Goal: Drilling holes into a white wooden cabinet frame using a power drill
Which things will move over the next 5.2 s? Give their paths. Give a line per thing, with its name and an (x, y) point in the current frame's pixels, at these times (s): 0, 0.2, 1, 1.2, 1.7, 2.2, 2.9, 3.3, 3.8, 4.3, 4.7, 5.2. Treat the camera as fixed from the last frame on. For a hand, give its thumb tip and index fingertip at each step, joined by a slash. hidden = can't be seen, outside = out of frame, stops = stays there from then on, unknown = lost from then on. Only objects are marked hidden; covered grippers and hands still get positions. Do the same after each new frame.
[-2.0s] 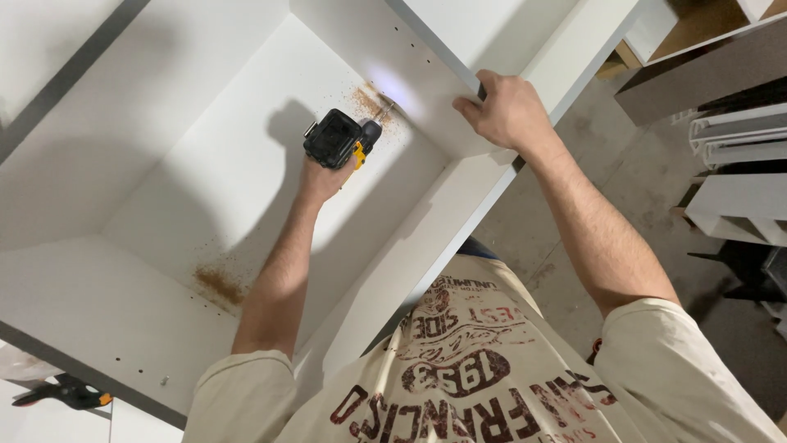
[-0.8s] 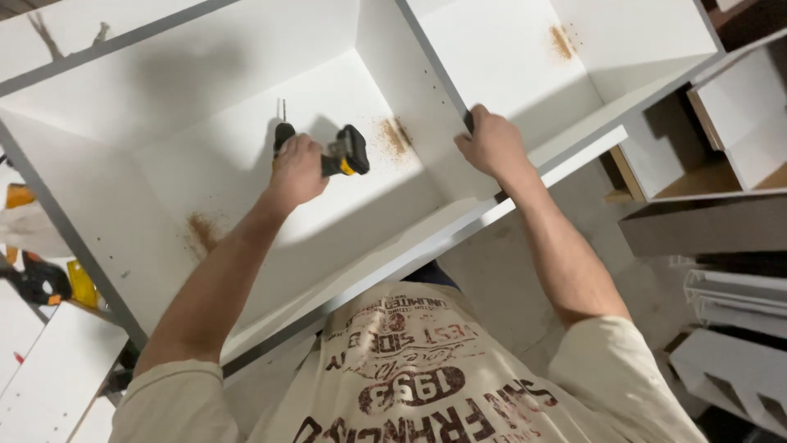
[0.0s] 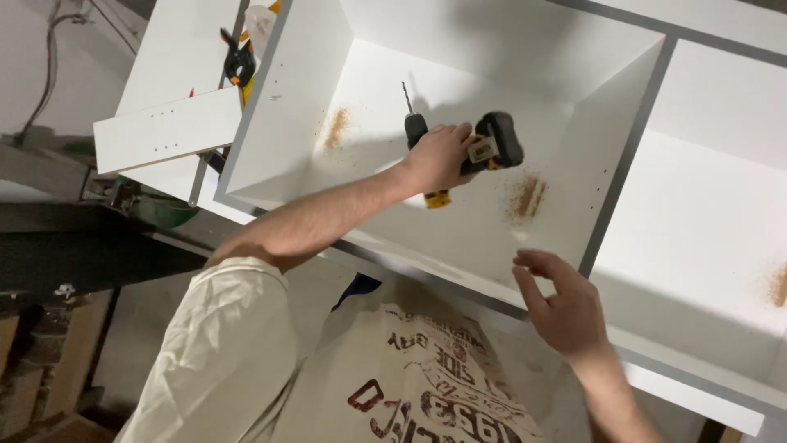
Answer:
yellow and black cordless drill: (450, 160) (478, 152) (385, 148) (376, 146) (369, 147) (370, 148) (374, 140) (374, 136) (375, 134) (385, 129) (380, 125) (376, 125)
left hand: (472, 176)/(469, 141) (506, 185)/(469, 148) (262, 150)/(253, 154) (260, 147)/(248, 160) (259, 143)/(239, 165) stops
right hand: (514, 270)/(520, 249) (463, 217)/(479, 170) (376, 156)/(371, 138) (375, 159)/(366, 141) (369, 155)/(358, 142) (368, 156)/(359, 143) (373, 149)/(363, 135) (374, 144)/(363, 130) (374, 142)/(365, 129) (383, 137)/(370, 124) (379, 132)/(368, 120) (379, 131)/(370, 122)

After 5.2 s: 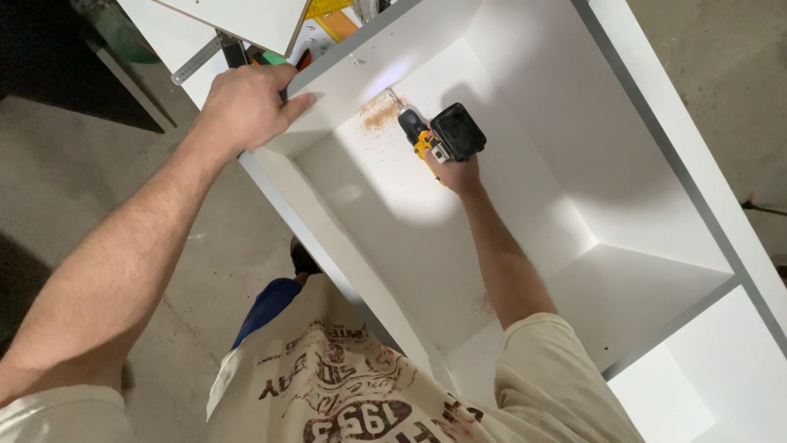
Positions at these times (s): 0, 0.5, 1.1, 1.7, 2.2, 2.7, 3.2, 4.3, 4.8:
yellow and black cordless drill: (434, 143) (460, 177) (459, 192) (408, 44) outside outside outside (469, 136) (439, 149)
left hand: (312, 93)/(277, 101) (314, 96)/(293, 86) (314, 98)/(299, 92) (202, 24)/outside outside outside outside (345, 74)/(344, 53) (346, 72)/(353, 47)
right hand: (432, 150)/(431, 136) (455, 161)/(456, 153) (464, 170)/(475, 181) (430, 3)/(430, 25) (367, 51)/(364, 56) (364, 50)/(356, 63) (354, 45)/(355, 53) (443, 125)/(443, 146) (425, 145)/(437, 161)

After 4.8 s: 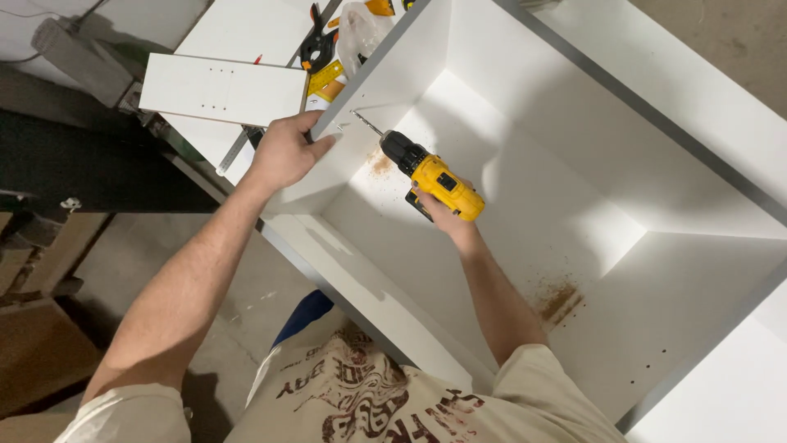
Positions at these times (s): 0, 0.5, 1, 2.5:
yellow and black cordless drill: (433, 183) (427, 182) (434, 186) (480, 171)
right hand: (419, 183)/(435, 194) (416, 178)/(429, 193) (429, 179)/(441, 197) (450, 170)/(451, 178)

